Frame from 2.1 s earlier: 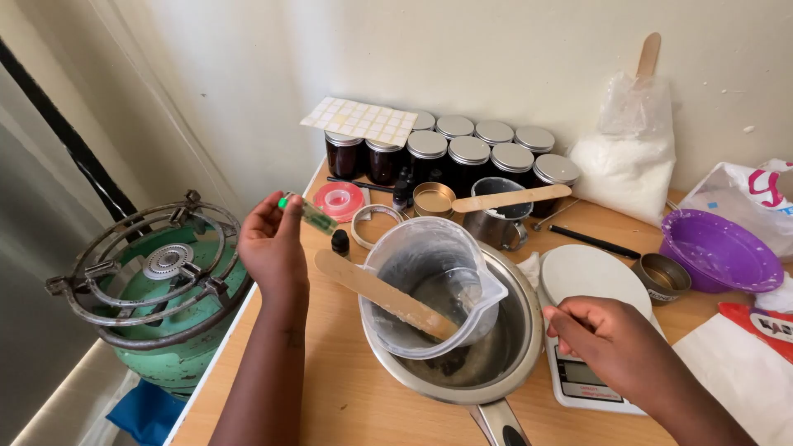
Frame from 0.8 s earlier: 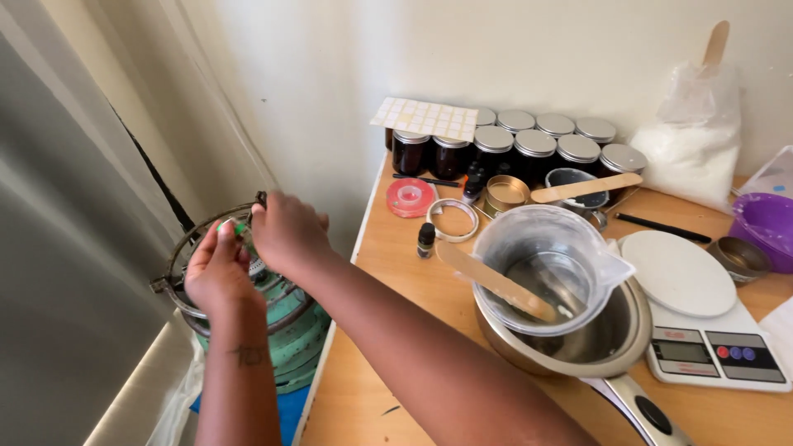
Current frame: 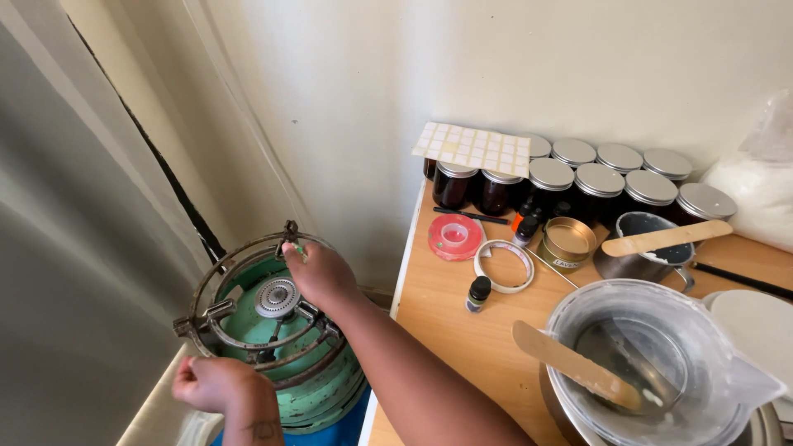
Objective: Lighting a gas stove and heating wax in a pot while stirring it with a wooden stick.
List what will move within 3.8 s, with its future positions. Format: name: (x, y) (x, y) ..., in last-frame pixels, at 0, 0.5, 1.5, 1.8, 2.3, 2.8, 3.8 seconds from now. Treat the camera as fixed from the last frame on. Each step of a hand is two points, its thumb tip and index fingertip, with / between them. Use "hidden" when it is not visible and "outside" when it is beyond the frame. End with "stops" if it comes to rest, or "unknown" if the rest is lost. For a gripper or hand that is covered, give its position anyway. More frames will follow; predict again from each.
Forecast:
green lighter: (300, 251) (297, 255) (291, 261) (296, 266) hidden hidden (366, 286)
left hand: (198, 366)/(187, 361) (237, 376)/(228, 369) (265, 361)/(258, 373) (268, 359)/(262, 375) (270, 360)/(264, 371) (271, 360)/(262, 378) (270, 358)/(261, 368)
right hand: (286, 243)/(300, 252) (269, 268)/(303, 300) (284, 273)/(294, 259) (280, 263)/(297, 266) (282, 276)/(304, 295) (322, 229)/(316, 267) (358, 295)/(364, 293)

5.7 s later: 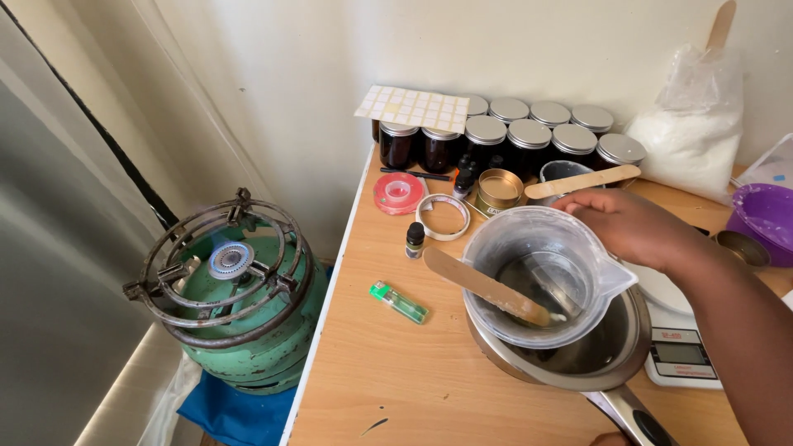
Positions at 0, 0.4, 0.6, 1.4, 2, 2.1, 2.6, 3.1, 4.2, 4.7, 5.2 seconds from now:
steel saucepan: (560, 332) (560, 328) (554, 321) (548, 320) (401, 210) (348, 193) (218, 210) (181, 223) (189, 223) stops
clear plastic measuring jug: (540, 276) (540, 270) (541, 272) (545, 285) (393, 180) (338, 168) (206, 187) (169, 198) (177, 200) stops
wooden stirring stick: (487, 287) (487, 275) (485, 257) (509, 252) (360, 155) (305, 140) (170, 193) (133, 212) (142, 217) stops
right hand: (563, 205)/(546, 216) (562, 233)/(545, 235) (566, 241)/(550, 248) (609, 247)/(603, 265) (486, 135)/(470, 141) (418, 124)/(411, 124) (294, 187)/(291, 192) (250, 209)/(252, 201) (262, 227)/(265, 199) stops

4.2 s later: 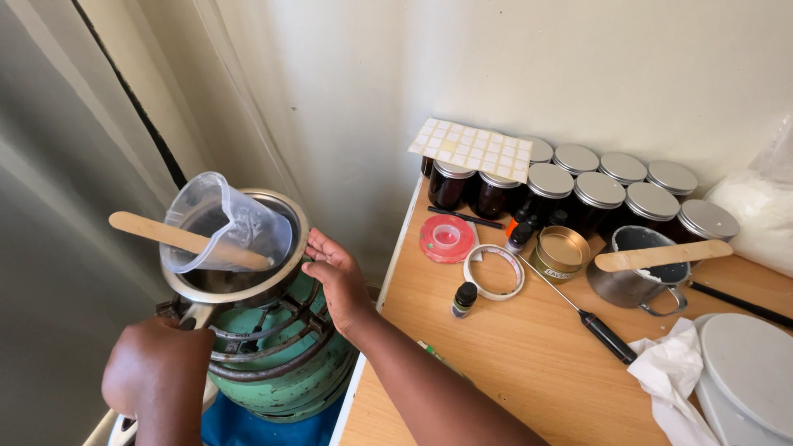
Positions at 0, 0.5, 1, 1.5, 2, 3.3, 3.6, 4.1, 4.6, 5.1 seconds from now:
left hand: (198, 349)/(197, 356) (200, 346)/(200, 353) (199, 345)/(193, 355) (197, 336)/(180, 339) (190, 343)/(177, 351) (183, 335)/(173, 345) (180, 337)/(172, 339) (186, 337)/(167, 348) (175, 344)/(169, 344) (163, 350)/(156, 317)
right hand: (307, 265)/(313, 230) (307, 266)/(314, 233) (306, 270)/(315, 234) (305, 274)/(313, 236) (319, 268)/(319, 237) (307, 268)/(310, 234) (312, 270)/(311, 237) (305, 268)/(310, 239) (301, 271)/(307, 244) (318, 268)/(316, 248)

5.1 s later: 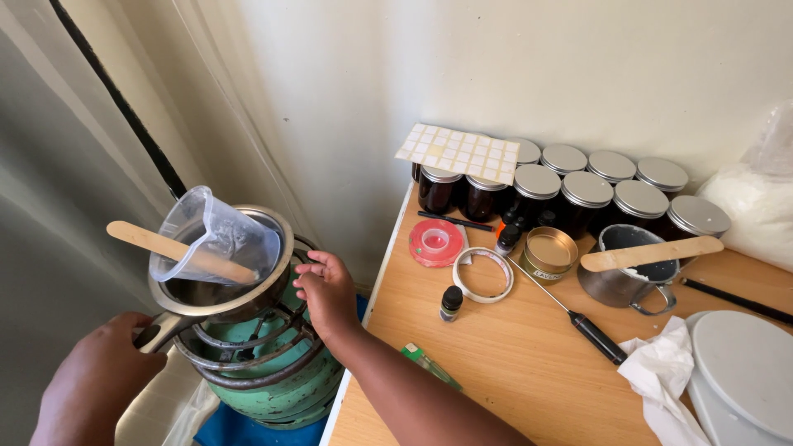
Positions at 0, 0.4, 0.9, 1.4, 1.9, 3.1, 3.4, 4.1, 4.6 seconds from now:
left hand: (156, 359)/(151, 327) (166, 354)/(154, 341) (156, 326)/(114, 319) (279, 303)/(271, 296) (297, 310)/(302, 300) (142, 267)/(136, 286) (152, 270)/(136, 288) (153, 244)/(164, 223) (162, 240)/(179, 225)
right hand: (307, 275)/(306, 256) (316, 275)/(310, 260) (317, 279)/(309, 262) (322, 264)/(315, 257) (309, 255)/(304, 262) (316, 254)/(307, 271) stops

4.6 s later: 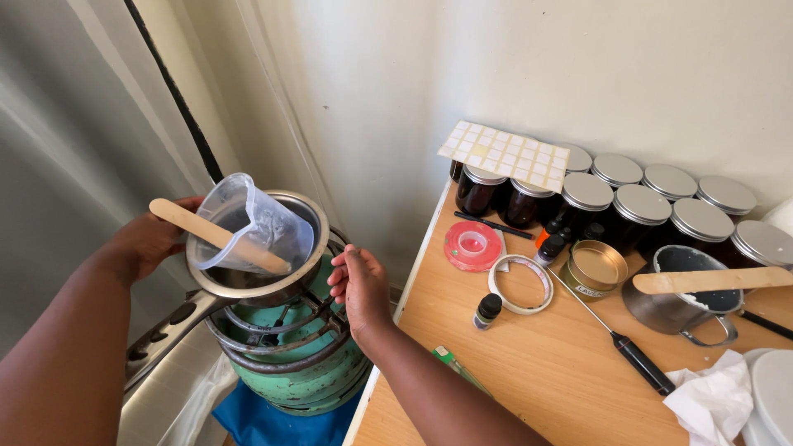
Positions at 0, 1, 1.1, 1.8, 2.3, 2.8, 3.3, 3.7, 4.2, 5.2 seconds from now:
clear plastic measuring jug: (252, 227) (239, 224) (235, 226) (239, 233) (254, 223) (263, 228) (260, 228) (259, 233) stops
wooden stirring stick: (219, 237) (205, 242) (204, 244) (225, 268) (258, 262) (269, 268) (298, 257) (286, 263) stops
left hand: (200, 218)/(217, 205) (169, 245)/(171, 239) (165, 239)/(168, 237) (164, 217)/(172, 220) (176, 226)/(185, 226) (182, 237)/(198, 237) stops
right hand: (350, 250)/(335, 265) (348, 250)/(335, 266) (348, 251)/(335, 266) (350, 252)/(338, 268) (347, 252)/(334, 266) (262, 310)/(276, 261) (286, 263)/(289, 244) (293, 266)/(286, 253) stops

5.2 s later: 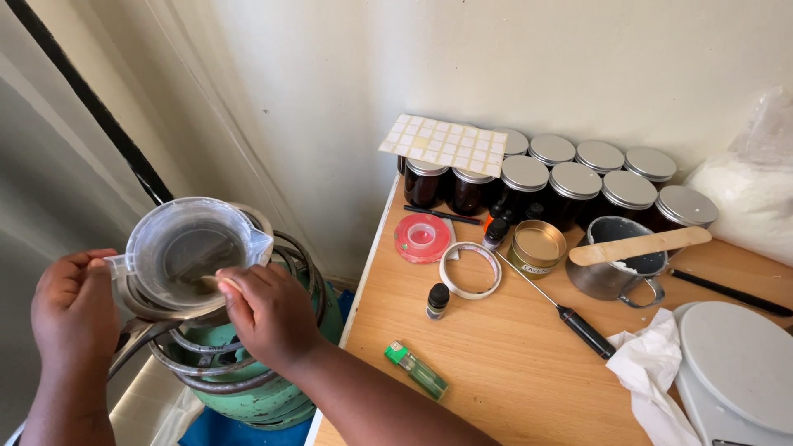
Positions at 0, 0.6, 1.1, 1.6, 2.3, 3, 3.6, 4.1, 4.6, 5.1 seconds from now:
wooden stirring stick: (217, 281) (206, 284) (228, 267) (216, 287) (224, 270) (231, 255) (234, 261) (218, 284) (232, 254) (221, 281)
right hand: (224, 287)/(217, 275) (220, 291)/(211, 278) (235, 279)/(227, 263) (225, 289)/(219, 277) (238, 281)/(230, 267) (241, 274)/(235, 260) (245, 270)/(236, 258) (231, 283)/(224, 270) (247, 271)/(237, 257) (233, 281)/(227, 265)

